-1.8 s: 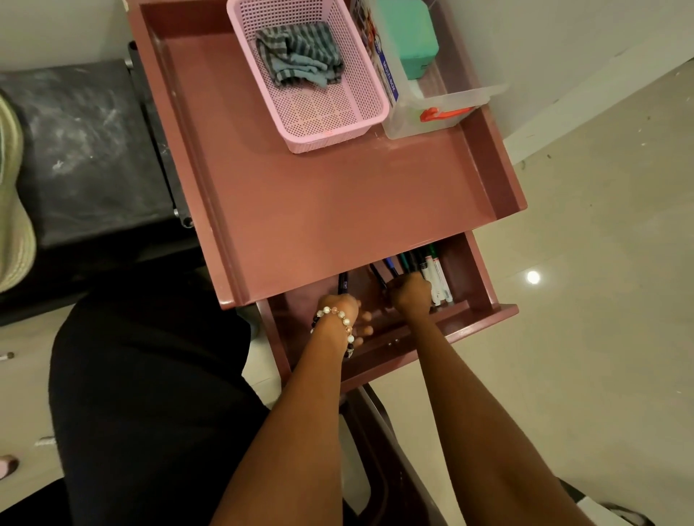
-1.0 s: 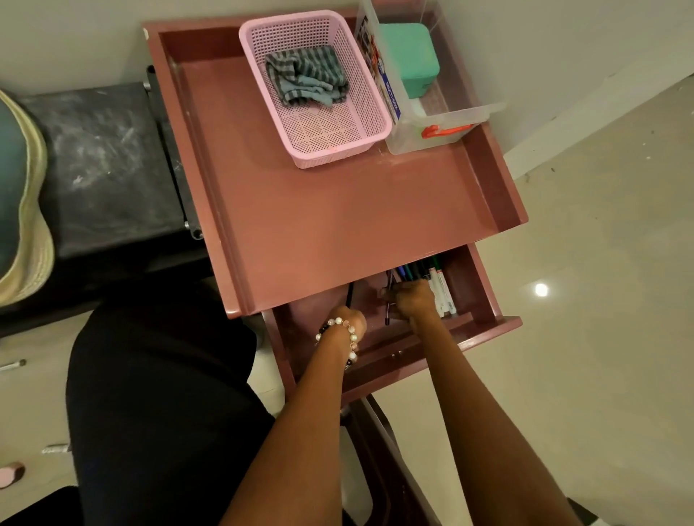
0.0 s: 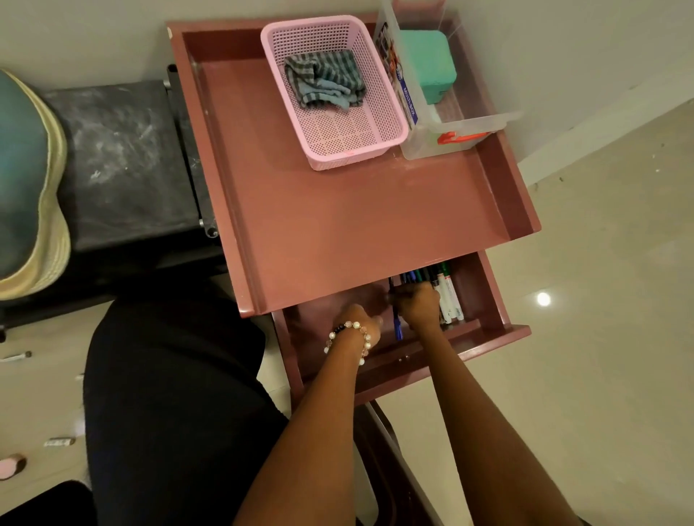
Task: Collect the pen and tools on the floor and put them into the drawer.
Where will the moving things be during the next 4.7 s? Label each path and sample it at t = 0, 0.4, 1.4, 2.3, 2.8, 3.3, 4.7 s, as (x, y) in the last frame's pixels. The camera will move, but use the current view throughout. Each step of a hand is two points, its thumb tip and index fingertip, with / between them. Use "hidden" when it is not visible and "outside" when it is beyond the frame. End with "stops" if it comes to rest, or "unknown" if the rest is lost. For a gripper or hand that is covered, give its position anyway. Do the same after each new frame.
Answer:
white battery: (15, 357) (15, 357) (15, 357) (15, 357) outside hidden hidden
white battery: (80, 376) (80, 376) (80, 376) (17, 408) hidden hidden hidden
left hand: (374, 315)/(362, 321) (367, 309)/(360, 314) outside outside/(9, 401) outside outside outside
right hand: (387, 298)/(391, 296) (416, 298)/(414, 295) outside outside outside outside outside

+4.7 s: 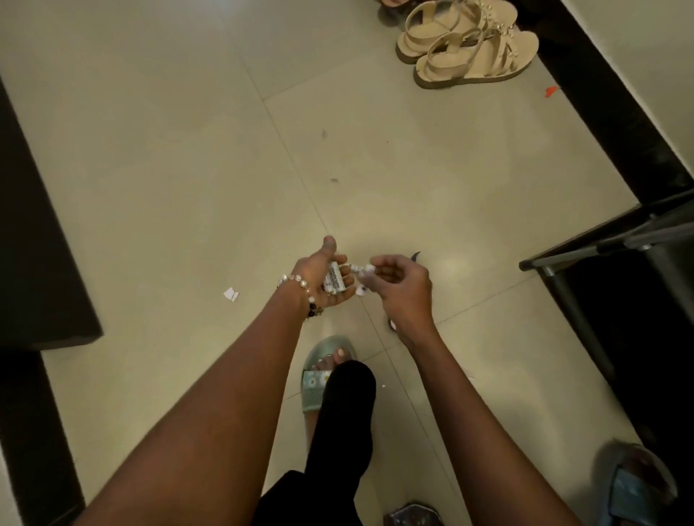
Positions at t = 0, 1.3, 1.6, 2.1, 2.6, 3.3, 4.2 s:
left hand: (335, 235)/(349, 261) outside unknown

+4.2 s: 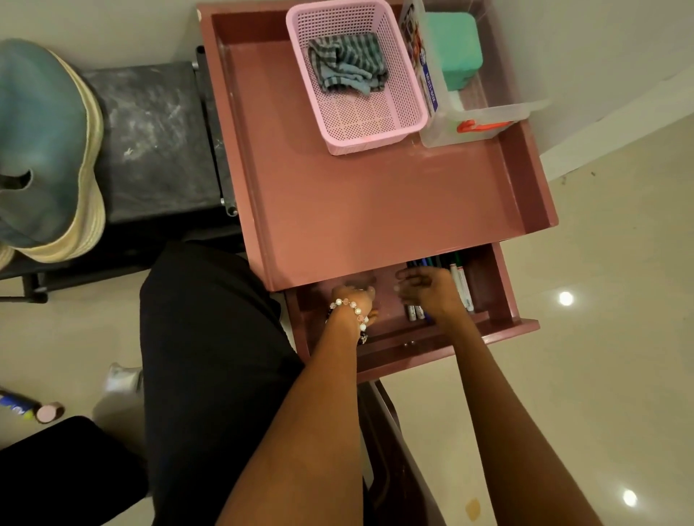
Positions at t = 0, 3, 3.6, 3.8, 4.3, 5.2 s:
small white plastic packet: (124, 379) (124, 379) (124, 379) (124, 379) (118, 380) (18, 446)
left hand: (372, 292)/(369, 293) (353, 286)/(360, 290) outside outside (45, 429)/(42, 422) outside
right hand: (399, 293)/(399, 283) (393, 302)/(397, 303) outside outside (99, 395)/(107, 370) (40, 419)/(42, 398)

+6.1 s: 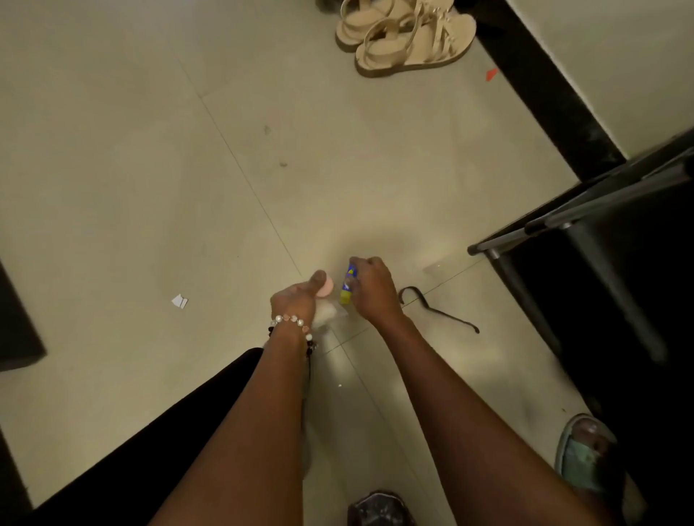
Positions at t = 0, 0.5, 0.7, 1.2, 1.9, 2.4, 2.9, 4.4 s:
small white plastic packet: (324, 311) (354, 335) (379, 341) (359, 338) hidden hidden hidden hidden
round pink container: (323, 285) (361, 300) (397, 307) (368, 304) hidden hidden hidden hidden
blue and yellow glue stick: (349, 282) (374, 299) (399, 307) (366, 318) hidden hidden hidden outside
black strap: (436, 310) (436, 310) (436, 310) (435, 310) hidden hidden outside hidden
left hand: (324, 271)/(319, 289) (352, 290)/(367, 304) (400, 295)/(405, 303) (370, 297)/(371, 312) unknown
right hand: (350, 280)/(350, 260) (371, 285)/(368, 290) (398, 294)/(394, 299) (437, 317)/(438, 313) unknown

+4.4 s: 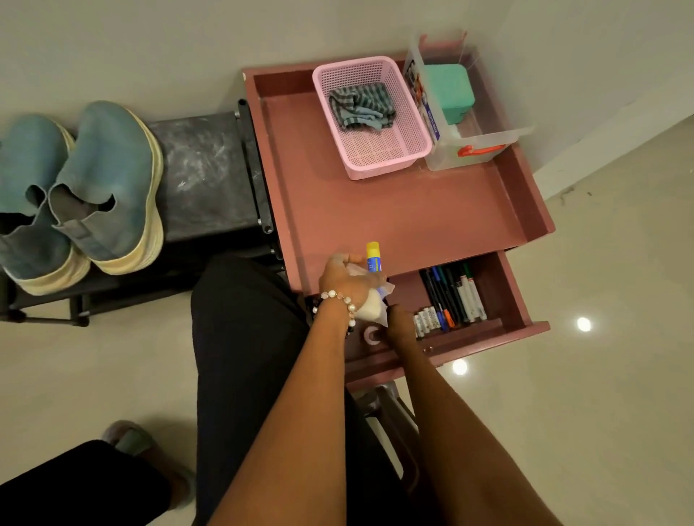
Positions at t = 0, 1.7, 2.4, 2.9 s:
reddish-brown drawer: (425, 318) (425, 318) (425, 318) (436, 309)
small white plastic packet: (372, 304) (381, 329) (411, 287) (411, 287)
left hand: (384, 273)/(365, 262) (379, 312)/(368, 318) (391, 303)/(383, 286) (384, 339)/(395, 270)
right hand: (373, 330)/(376, 327) (383, 336)/(382, 322) (443, 293)/(443, 286) (459, 320)/(446, 327)

